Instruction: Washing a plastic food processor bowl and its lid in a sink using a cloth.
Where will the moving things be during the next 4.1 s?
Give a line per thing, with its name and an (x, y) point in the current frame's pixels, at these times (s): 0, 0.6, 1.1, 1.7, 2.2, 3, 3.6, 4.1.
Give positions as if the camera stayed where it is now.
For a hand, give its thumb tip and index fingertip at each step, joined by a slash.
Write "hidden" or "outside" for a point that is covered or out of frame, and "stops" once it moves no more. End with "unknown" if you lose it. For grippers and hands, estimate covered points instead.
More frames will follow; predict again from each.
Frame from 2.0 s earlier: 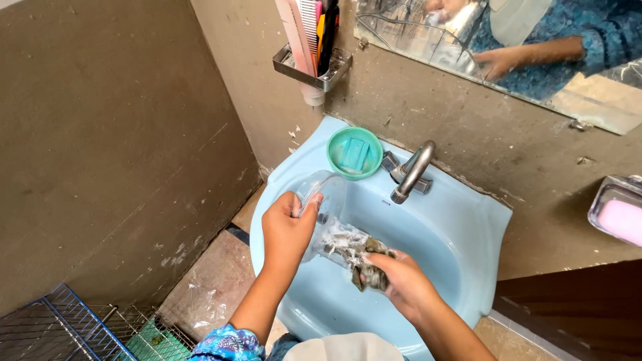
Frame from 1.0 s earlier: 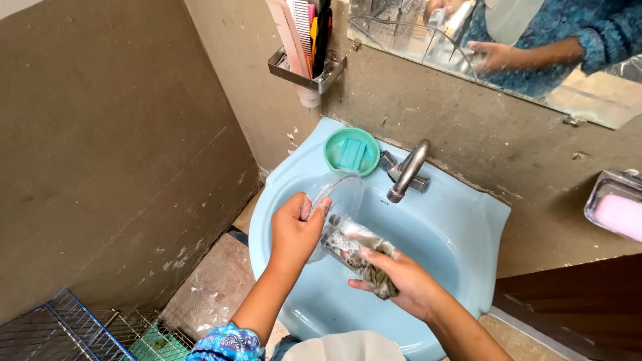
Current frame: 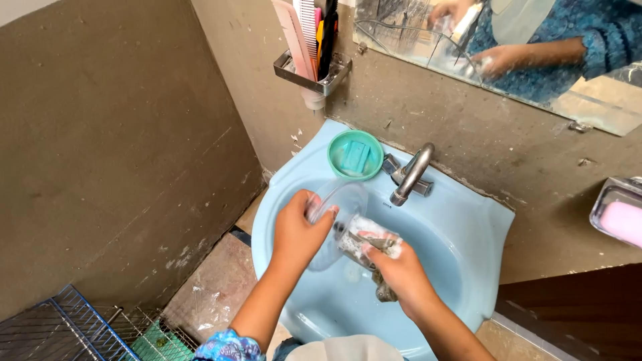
clear plastic food processor lid: (337, 229) (336, 225) (327, 226) (330, 234) (330, 241) (333, 221) (316, 238) (305, 246)
olive green cloth: (381, 263) (374, 265) (383, 244) (375, 235) (368, 236) (316, 240) (315, 245) (349, 210)
left hand: (335, 209)/(317, 212) (344, 205)/(318, 215) (326, 204)/(297, 219) (323, 207)/(297, 227) (324, 218)/(300, 234) (282, 200)/(300, 217) (269, 220)/(284, 229) (268, 226)/(276, 244)
right hand: (366, 248)/(362, 239) (358, 261)/(353, 239) (369, 243)/(368, 224) (363, 241)/(366, 231) (361, 244)/(360, 233) (321, 288)/(315, 256) (334, 280)/(328, 267) (364, 185)/(353, 188)

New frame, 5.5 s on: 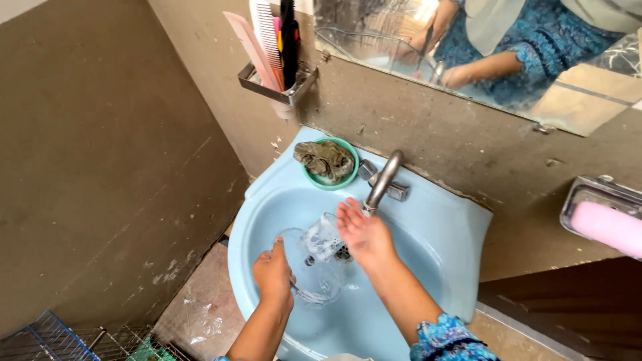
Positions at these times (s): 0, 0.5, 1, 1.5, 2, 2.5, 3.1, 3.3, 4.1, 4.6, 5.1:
clear plastic food processor lid: (310, 261) (319, 282) (332, 290) (334, 290) (336, 289) (337, 286) (338, 282) (338, 280) (341, 277) (332, 272) (330, 264)
left hand: (278, 237)/(282, 258) (287, 256)/(289, 278) (299, 266)/(304, 288) (305, 265)/(307, 288) (314, 262)/(312, 280) (320, 259)/(316, 276) (322, 254)/(318, 272) (323, 252)/(319, 268) (339, 253)/(325, 256) (325, 241)/(318, 249) (333, 238)/(318, 247)
right hand: (360, 207)/(351, 203) (400, 179)/(392, 195) (392, 188)/(394, 196) (390, 193)/(397, 199) (391, 199)/(401, 200) (390, 200)/(400, 196) (390, 201)/(399, 192) (387, 200)/(398, 199) (346, 212)/(348, 218) (349, 243)/(345, 244) (341, 276)/(349, 241)

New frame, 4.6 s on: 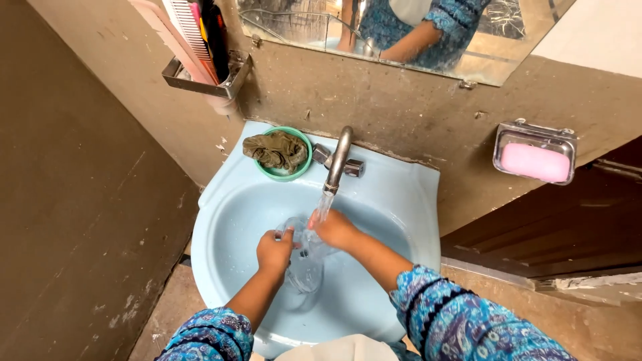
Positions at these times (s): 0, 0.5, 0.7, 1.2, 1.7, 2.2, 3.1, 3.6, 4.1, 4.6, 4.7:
clear plastic food processor lid: (304, 256) (301, 248) (301, 243) (303, 252) (304, 252) (319, 252) (330, 236) (324, 235) (332, 236) (336, 238) (331, 245)
left hand: (292, 227)/(286, 238) (298, 222)/(286, 235) (291, 213)/(282, 228) (301, 232)/(284, 244) (286, 215)/(282, 241) (283, 219)/(290, 234) (340, 240)/(330, 245) (321, 248)/(324, 241) (332, 242)/(332, 215) (322, 215)/(332, 194) (324, 212)/(331, 200)
right hand: (315, 224)/(312, 227) (314, 257)/(315, 223) (317, 231)/(309, 215) (314, 258)/(326, 248) (309, 222)/(308, 217) (303, 220)/(293, 227) (334, 217)/(330, 235) (352, 236)/(346, 220) (359, 238)/(355, 222) (366, 231)/(358, 217) (362, 234)/(352, 221)

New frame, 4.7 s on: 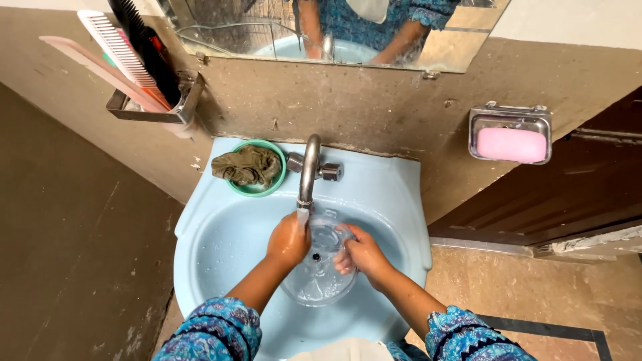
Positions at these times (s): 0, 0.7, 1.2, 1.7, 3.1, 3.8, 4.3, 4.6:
clear plastic food processor lid: (317, 258) (313, 264) (301, 263) (302, 261) (278, 259) (306, 249) (299, 232) (300, 241)
left hand: (305, 225)/(311, 211) (309, 208)/(308, 214) (286, 231)/(287, 231) (292, 234)/(292, 232) (255, 246)/(256, 228) (283, 235)/(284, 223) (302, 267)/(310, 244) (300, 278)/(290, 253)
right hand: (348, 242)/(336, 228) (341, 247)/(330, 238) (320, 231)/(315, 235) (276, 218)/(272, 228) (285, 215)/(279, 222) (294, 220)/(286, 219) (320, 213)/(314, 224) (332, 219)/(326, 224)

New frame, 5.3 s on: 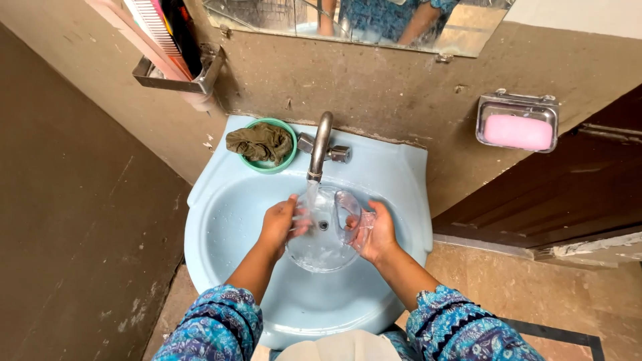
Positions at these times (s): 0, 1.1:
left hand: (294, 196)/(303, 205) (318, 271)/(313, 228)
right hand: (369, 201)/(350, 207) (350, 189)/(339, 210)

